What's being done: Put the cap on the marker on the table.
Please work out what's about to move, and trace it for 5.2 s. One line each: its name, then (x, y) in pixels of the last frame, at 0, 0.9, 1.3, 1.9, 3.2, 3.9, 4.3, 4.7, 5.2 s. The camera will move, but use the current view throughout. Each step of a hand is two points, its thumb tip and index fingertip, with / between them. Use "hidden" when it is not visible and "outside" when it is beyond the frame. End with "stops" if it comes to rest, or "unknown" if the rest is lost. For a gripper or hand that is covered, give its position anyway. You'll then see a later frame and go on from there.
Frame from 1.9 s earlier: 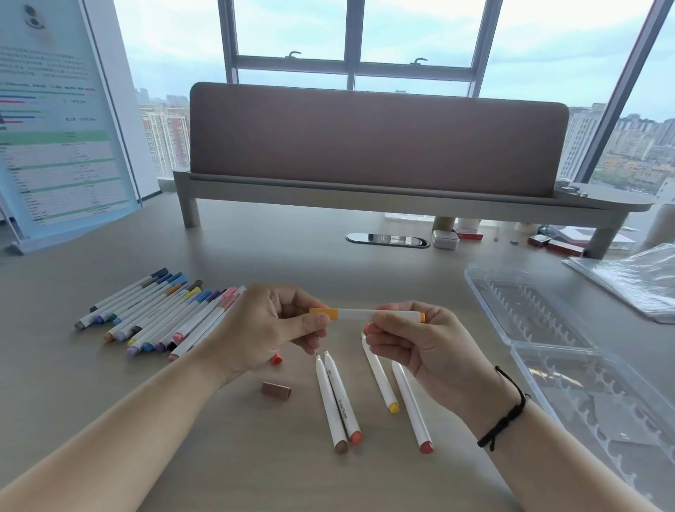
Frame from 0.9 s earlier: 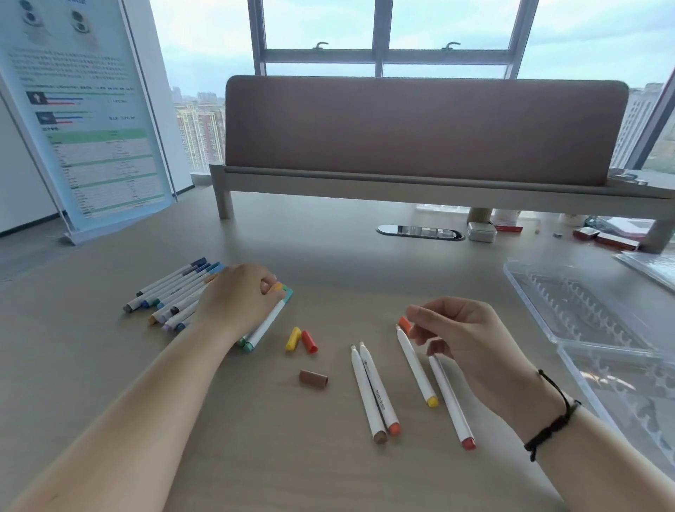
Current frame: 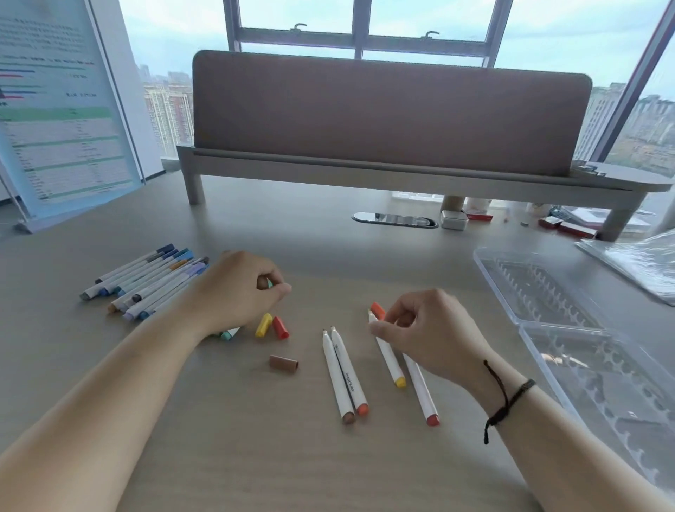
yellow marker: (387, 352) (393, 296) (397, 299) (376, 288) (367, 305) (337, 281) (197, 252) (204, 274) (199, 282)
yellow marker cap: (264, 325) (273, 320) (292, 289) (319, 283) (331, 295) (307, 244) (211, 242) (214, 266) (216, 266)
left hand: (288, 283)/(283, 291) (276, 324)/(277, 318) (296, 300)/(298, 291) (323, 292)/(322, 280) (343, 310)/(344, 294) (321, 262)/(324, 245) (204, 252)/(203, 247) (198, 271)/(206, 279) (270, 274)/(272, 280)
right hand: (368, 323)/(389, 332) (386, 281)/(382, 303) (386, 288)/(381, 298) (381, 300)/(373, 297) (369, 315)/(364, 316) (376, 286)/(365, 300) (383, 285)/(376, 293) (395, 280)/(390, 288) (391, 291)/(394, 306)

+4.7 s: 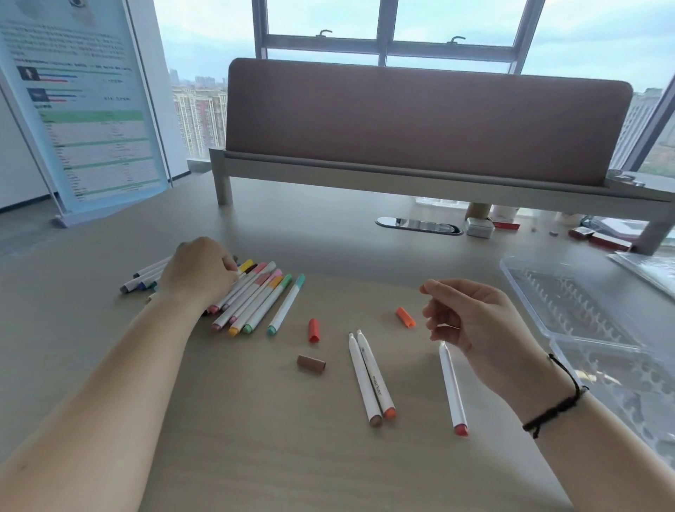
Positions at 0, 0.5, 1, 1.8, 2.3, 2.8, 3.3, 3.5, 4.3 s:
yellow marker: (236, 272) (230, 281) (224, 290) stops
red marker: (454, 389) (454, 389) (439, 391) (408, 329) (410, 331) (411, 330) (411, 334) (409, 330) (253, 270)
red marker cap: (313, 330) (313, 330) (322, 323) (356, 289) (359, 283) (357, 279) (366, 304) (365, 294) (261, 262)
left hand: (229, 269)/(236, 277) (299, 276)/(301, 281) (341, 332)/(331, 329) (351, 291)/(355, 277) (352, 287)/(358, 275) (349, 282)/(356, 271) (363, 309)/(368, 301) (368, 304)/(371, 297) (263, 273)/(262, 252)
right hand: (424, 286)/(419, 294) (420, 297)/(423, 312) (401, 371)/(419, 354) (399, 321)/(391, 313) (399, 325)/(387, 322) (397, 324)/(389, 323) (396, 332)/(391, 334) (393, 324)/(391, 327) (413, 295)/(405, 304)

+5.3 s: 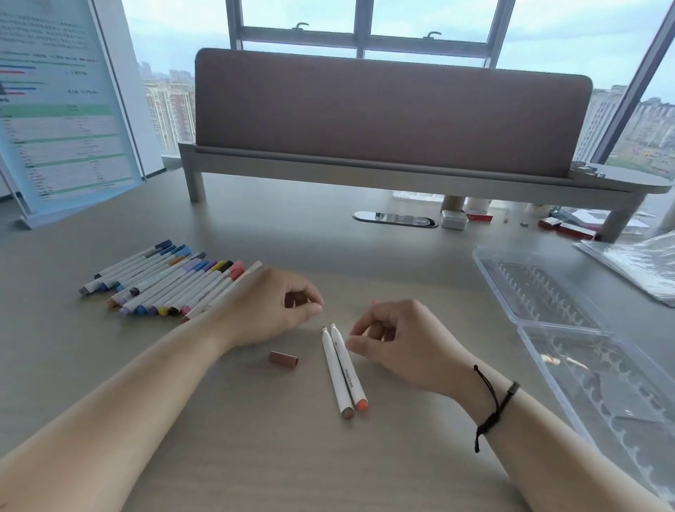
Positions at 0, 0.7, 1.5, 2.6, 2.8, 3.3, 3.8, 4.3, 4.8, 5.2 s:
orange marker: (349, 367) (366, 355) (420, 291) (359, 285) (357, 289) (357, 286) (311, 247) (218, 300) (265, 319) (228, 314)
orange marker cap: (374, 304) (374, 304) (380, 309) (306, 282) (314, 287) (317, 291) (272, 233) (235, 268) (246, 277) (254, 284)
left hand: (319, 306)/(321, 305) (321, 305)/(323, 307) (372, 300)/(377, 305) (306, 288)/(312, 279) (313, 292)/(320, 286) (315, 295)/(320, 294) (262, 224)/(270, 231) (246, 242)/(236, 227) (268, 286)/(243, 290) (268, 283)/(248, 290)
right hand: (345, 340)/(354, 343) (354, 349)/(367, 351) (418, 280)/(418, 295) (363, 295)/(364, 290) (358, 300)/(358, 296) (346, 295)/(350, 290) (351, 277)/(351, 284) (354, 276)/(352, 292) (314, 342)/(353, 348) (313, 354)/(354, 353)

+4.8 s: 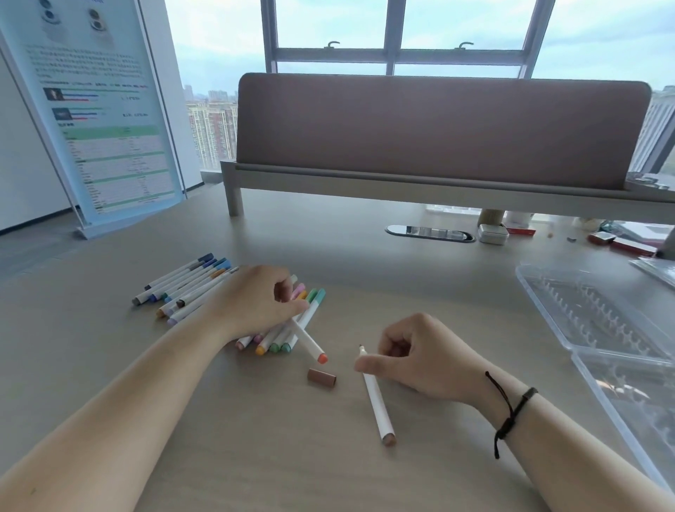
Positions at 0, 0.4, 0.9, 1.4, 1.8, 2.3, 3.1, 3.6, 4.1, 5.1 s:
orange marker: (304, 336) (269, 328) hidden hidden hidden hidden hidden (282, 326) stops
orange marker cap: (284, 292) (292, 299) hidden hidden hidden hidden hidden hidden (300, 298) (300, 298)
brown marker: (378, 398) (379, 394) (393, 383) (390, 339) (395, 332) (395, 342) (395, 348) (335, 299) hidden hidden
brown marker cap: (322, 378) (322, 378) (322, 378) (338, 332) (351, 298) (349, 301) (358, 325) (307, 255) hidden hidden
left hand: (305, 302)/(281, 305) (305, 298)/(286, 304) (342, 332)/(321, 325) (351, 345)/(338, 345) (345, 310)/(352, 299) (343, 305)/(353, 296) (358, 326)/(363, 323) (320, 260)/(327, 271) (255, 266)/(236, 279) (276, 270)/(244, 282)
right hand: (353, 361)/(392, 369) (351, 374)/(394, 375) (375, 368)/(400, 373) (385, 322)/(381, 338) (387, 320)/(379, 328) (381, 332)/(372, 344) (380, 338)/(378, 349) (367, 312)/(357, 325) (366, 332)/(362, 339) (331, 323)/(336, 335)

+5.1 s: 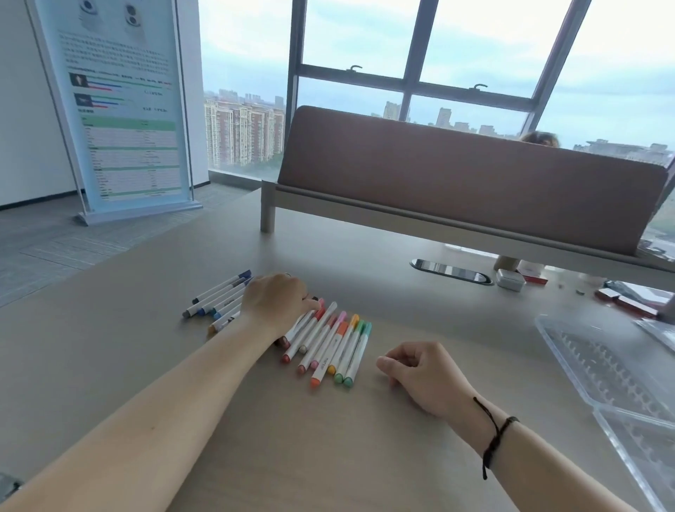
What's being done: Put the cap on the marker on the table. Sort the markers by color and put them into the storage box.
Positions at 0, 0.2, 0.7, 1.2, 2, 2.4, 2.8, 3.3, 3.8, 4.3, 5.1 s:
clear plastic storage box: (622, 406) (622, 406) (622, 406) (632, 431) (440, 471) (365, 442) (367, 428) (367, 428) (367, 428) (371, 433) (491, 422)
bunch of colored markers: (295, 329) (295, 329) (295, 329) (295, 329) (295, 329) (295, 329) (283, 316) (317, 316) (401, 332) (429, 334) (429, 334)
left hand: (322, 298)/(290, 306) (313, 294)/(291, 302) (540, 359)/(522, 361) (624, 465)/(608, 432) (362, 416)/(388, 399) (290, 365)/(297, 363) (264, 289)/(240, 266) (315, 290)/(296, 277) (393, 307)/(362, 287) (409, 367)/(391, 325) (450, 347)/(428, 303)
right hand: (378, 357)/(383, 370) (408, 368)/(410, 375) (657, 433)/(664, 440) outside outside/(422, 412) (327, 433)/(322, 367) (319, 330)/(330, 302) (317, 324)/(323, 286) (429, 334)/(415, 308) (422, 416)/(422, 354) (496, 373)/(480, 342)

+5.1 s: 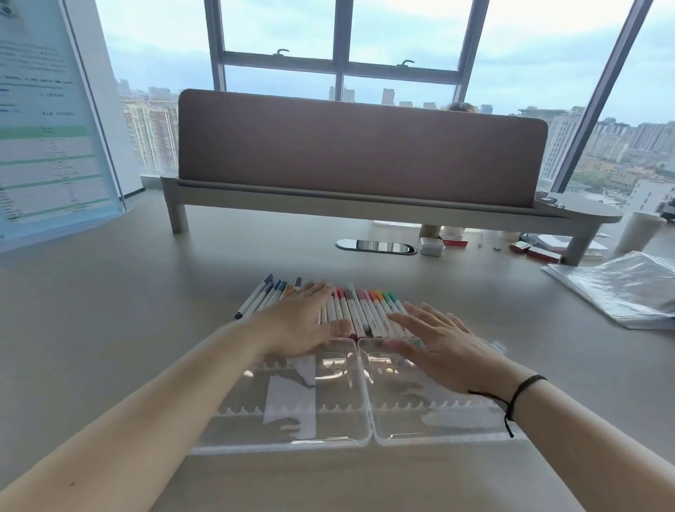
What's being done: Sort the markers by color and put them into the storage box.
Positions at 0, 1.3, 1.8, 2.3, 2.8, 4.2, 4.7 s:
black-capped white marker: hidden (331, 300) (296, 350) (244, 384) (236, 392) (231, 394) (248, 384)
left hand: (349, 322)/(333, 281) (275, 297)/(283, 293) (291, 304)/(296, 296) (258, 338)/(253, 339) (249, 345)/(248, 341) (250, 372)/(249, 340) (268, 364)/(268, 334)
right hand: (391, 340)/(386, 312) (333, 298)/(343, 307) (291, 348)/(292, 368) (262, 392)/(269, 383) (236, 415)/(228, 397) (237, 420)/(222, 381) (254, 419)/(241, 372)

